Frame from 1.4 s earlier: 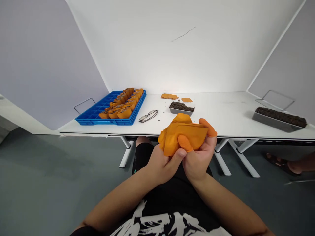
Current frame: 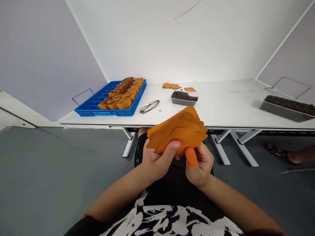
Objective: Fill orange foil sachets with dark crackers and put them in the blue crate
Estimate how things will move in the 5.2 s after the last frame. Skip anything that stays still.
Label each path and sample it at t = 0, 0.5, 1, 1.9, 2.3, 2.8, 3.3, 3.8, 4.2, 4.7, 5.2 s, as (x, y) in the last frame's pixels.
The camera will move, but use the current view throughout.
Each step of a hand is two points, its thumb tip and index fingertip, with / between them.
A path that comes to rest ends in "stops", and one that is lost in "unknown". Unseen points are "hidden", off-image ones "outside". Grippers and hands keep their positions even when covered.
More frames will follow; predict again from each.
stack of orange sachets: (178, 132) (179, 137) (180, 155) (161, 171) (159, 170) (160, 172) (164, 169) (164, 171) (164, 168) (163, 167) (163, 171)
single orange sachet: hidden hidden hidden hidden hidden hidden hidden hidden hidden (182, 142) (188, 137)
left hand: (178, 141)/(180, 152) (178, 146)/(179, 151) (179, 157)/(174, 164) (169, 187)/(161, 165) (163, 181)/(154, 162) (163, 184)/(146, 173) (152, 181)/(153, 166) (145, 172)/(150, 171) (157, 173)/(162, 156) (160, 168)/(158, 149) (160, 176)/(151, 169)
right hand: (186, 150)/(181, 152) (197, 154)/(191, 142) (192, 153)/(182, 134) (180, 171)/(163, 166) (167, 188)/(161, 157) (167, 185)/(161, 160) (165, 181)/(165, 150) (166, 182)/(165, 151) (167, 175)/(164, 148) (183, 144)/(180, 155) (189, 138)/(187, 145)

